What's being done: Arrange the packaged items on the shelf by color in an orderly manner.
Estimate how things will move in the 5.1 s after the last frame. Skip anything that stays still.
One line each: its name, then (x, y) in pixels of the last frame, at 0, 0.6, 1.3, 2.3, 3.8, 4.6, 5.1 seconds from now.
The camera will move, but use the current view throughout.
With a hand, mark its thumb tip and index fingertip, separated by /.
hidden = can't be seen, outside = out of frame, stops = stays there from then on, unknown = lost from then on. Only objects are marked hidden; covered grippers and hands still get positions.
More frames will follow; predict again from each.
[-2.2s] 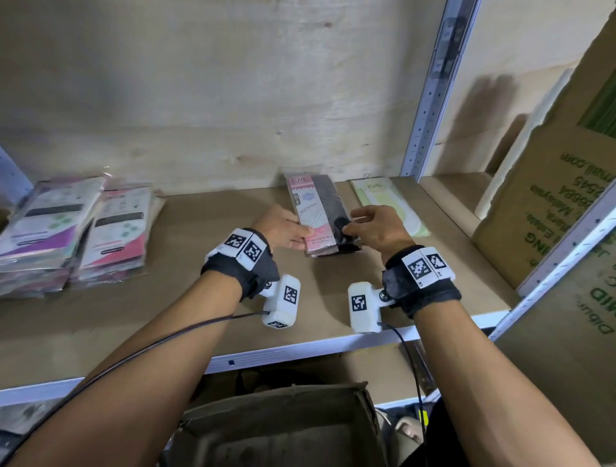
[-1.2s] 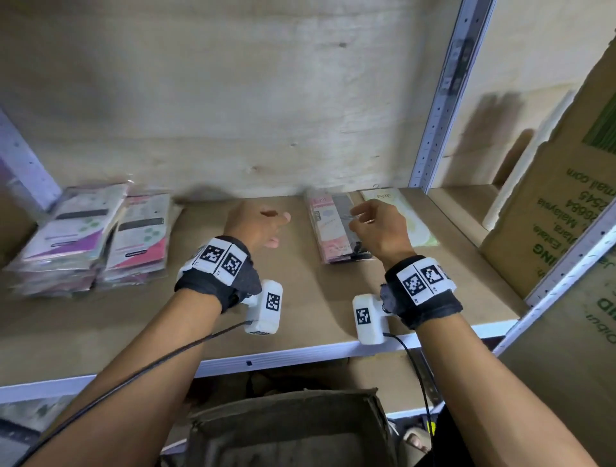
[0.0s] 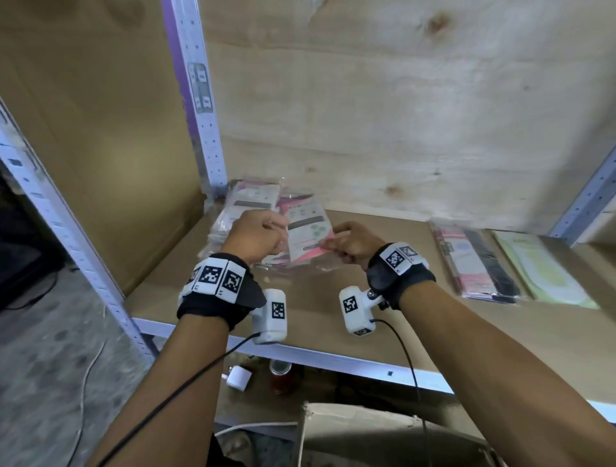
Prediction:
beige stocking packet with pink label: (308, 229) (392, 231) (429, 264) (426, 292) (410, 279) (417, 257) (417, 256)
left hand: (276, 236)/(289, 225) (372, 239)/(371, 235) (401, 230)/(407, 245) (354, 218)/(365, 238) (393, 284)/(378, 284) (402, 262)/(394, 261) (365, 241)/(362, 241)
right hand: (320, 246)/(328, 238) (452, 196)/(438, 219) (447, 270)/(435, 274) (458, 297)/(443, 292) (422, 295)/(432, 279) (420, 273)/(427, 258) (404, 251)/(404, 244)

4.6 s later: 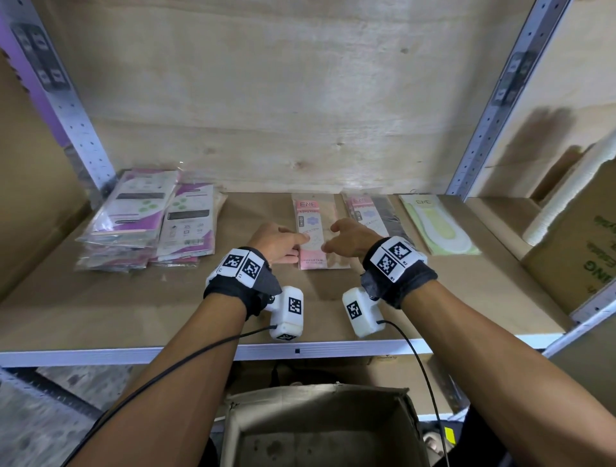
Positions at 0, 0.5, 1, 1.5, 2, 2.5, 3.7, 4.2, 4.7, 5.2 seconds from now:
beige stocking packet with purple label: (188, 221) (188, 221) (188, 221) (193, 222) (219, 199) (272, 227) (324, 277) (327, 277) (331, 244) (308, 242)
left hand: (308, 237)/(302, 237) (267, 221)/(265, 221) (162, 222)/(162, 221) (140, 232)/(144, 232) (211, 176)/(213, 197) (248, 198)/(253, 200) (259, 202)/(257, 230) (246, 203)/(251, 227) (315, 260)/(313, 251) (282, 255)/(284, 253)
right hand: (326, 246)/(334, 230) (305, 226)/(308, 220) (204, 229)/(220, 238) (218, 243)/(226, 241) (270, 214)/(269, 210) (326, 219)/(328, 201) (353, 273)/(334, 256) (354, 272)/(339, 261) (338, 248)/(344, 241) (326, 269)/(327, 252)

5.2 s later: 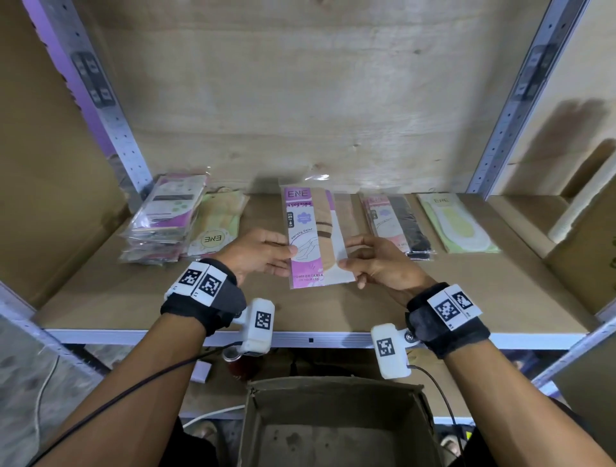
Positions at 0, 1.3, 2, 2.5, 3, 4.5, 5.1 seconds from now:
beige stocking packet with purple label: (316, 235) (271, 230) stops
green packet of beige foot socks: (216, 223) (216, 223) (216, 223) (208, 222) (236, 223) (371, 239) (407, 227)
left hand: (297, 250)/(299, 248) (258, 244)/(250, 246) (227, 216)/(220, 215) (177, 214)/(179, 217) (193, 211)/(190, 204) (325, 193)/(327, 204) (353, 190)/(357, 211)
right hand: (339, 264)/(341, 248) (281, 256)/(291, 245) (265, 233)/(270, 225) (217, 240)/(235, 220) (273, 220)/(273, 216) (408, 246)/(398, 238) (453, 235)/(439, 231)

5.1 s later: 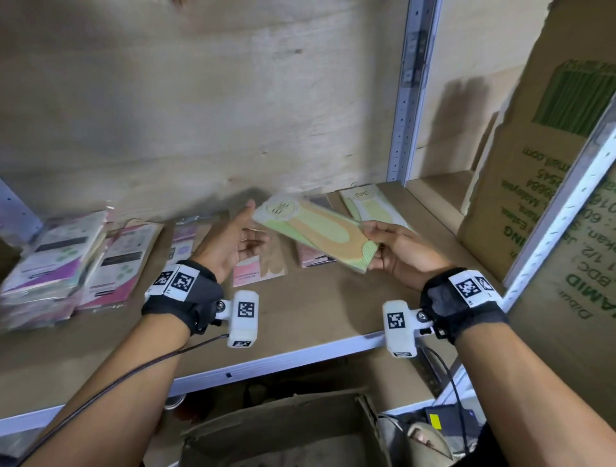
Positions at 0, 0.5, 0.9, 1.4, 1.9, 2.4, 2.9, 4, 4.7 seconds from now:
green packet of beige foot socks: (316, 231) (361, 194) (375, 204) (376, 213) stops
wrinkled beige stocking packet with pink label: (119, 265) (119, 265) (119, 265) (119, 265) (119, 265) (119, 265) (119, 265) (110, 259) (152, 214)
left hand: (254, 203)/(266, 223) (355, 213)/(348, 210) (372, 220)/(357, 214) (376, 225)/(363, 218) (374, 223)/(358, 219) (305, 222)/(302, 222) (120, 244)/(124, 251) (41, 285)/(59, 270) (121, 219)/(127, 211)
right hand: (362, 231)/(350, 229) (385, 211)/(388, 209) (400, 223)/(407, 214) (395, 226)/(406, 217) (395, 226)/(405, 220) (388, 225)/(385, 219) (221, 249)/(219, 250) (125, 250)/(123, 244) (181, 213)/(180, 221)

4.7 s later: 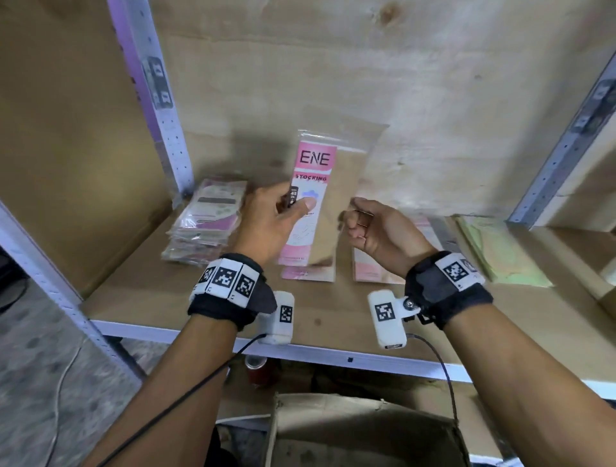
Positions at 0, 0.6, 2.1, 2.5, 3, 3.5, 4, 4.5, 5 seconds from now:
wrinkled beige stocking packet with pink label: (322, 197) (352, 256) (367, 286) (374, 258) (348, 222) (350, 220) (351, 217) (349, 212) (345, 213)
left hand: (312, 196)/(312, 190) (339, 211)/(325, 212) (322, 222)/(317, 237) (331, 208)/(348, 242) (351, 223)/(349, 221) (352, 222)/(344, 219) (352, 219)/(346, 215) (351, 220)/(344, 214) (370, 230)/(362, 223)
right hand: (351, 203)/(352, 211) (374, 262)/(363, 259) (407, 290)/(391, 284) (408, 263)/(397, 263) (401, 255)/(394, 253) (411, 251)/(409, 249) (410, 254)/(408, 251) (408, 255)/(417, 254) (411, 249)/(397, 235)

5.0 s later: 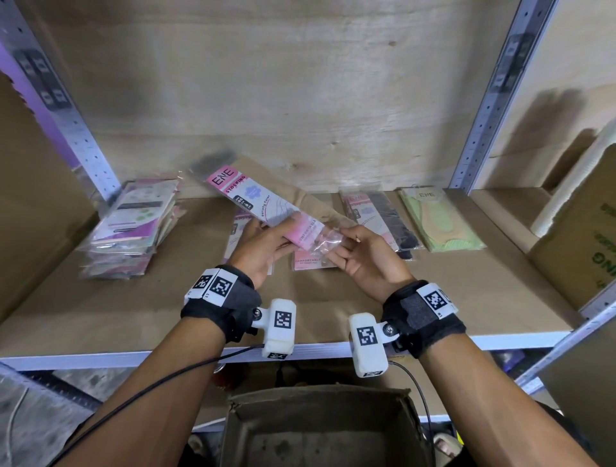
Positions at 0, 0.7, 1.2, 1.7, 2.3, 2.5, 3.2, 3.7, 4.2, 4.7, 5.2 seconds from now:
wrinkled beige stocking packet with pink label: (273, 202) (268, 200) (269, 203) (287, 201) (305, 226) (306, 229) (312, 223) (308, 198) (305, 216) (313, 229) (313, 231)
left hand: (296, 216)/(292, 210) (311, 232)/(296, 214) (313, 236)/(300, 215) (317, 239)/(306, 223) (315, 272)/(317, 251) (315, 275)/(314, 261) (317, 279)/(318, 261) (319, 252)/(314, 235) (314, 253)/(294, 234) (314, 261)/(299, 248) (293, 238)/(276, 238)
right hand: (339, 231)/(325, 218) (343, 228)/(336, 224) (338, 244)/(344, 242) (334, 245)/(334, 239) (335, 261)/(335, 255) (337, 263)/(339, 252) (334, 263)/(334, 244) (332, 245)/(333, 232) (329, 251)/(334, 245) (338, 251)/(346, 227) (319, 227)/(324, 209)

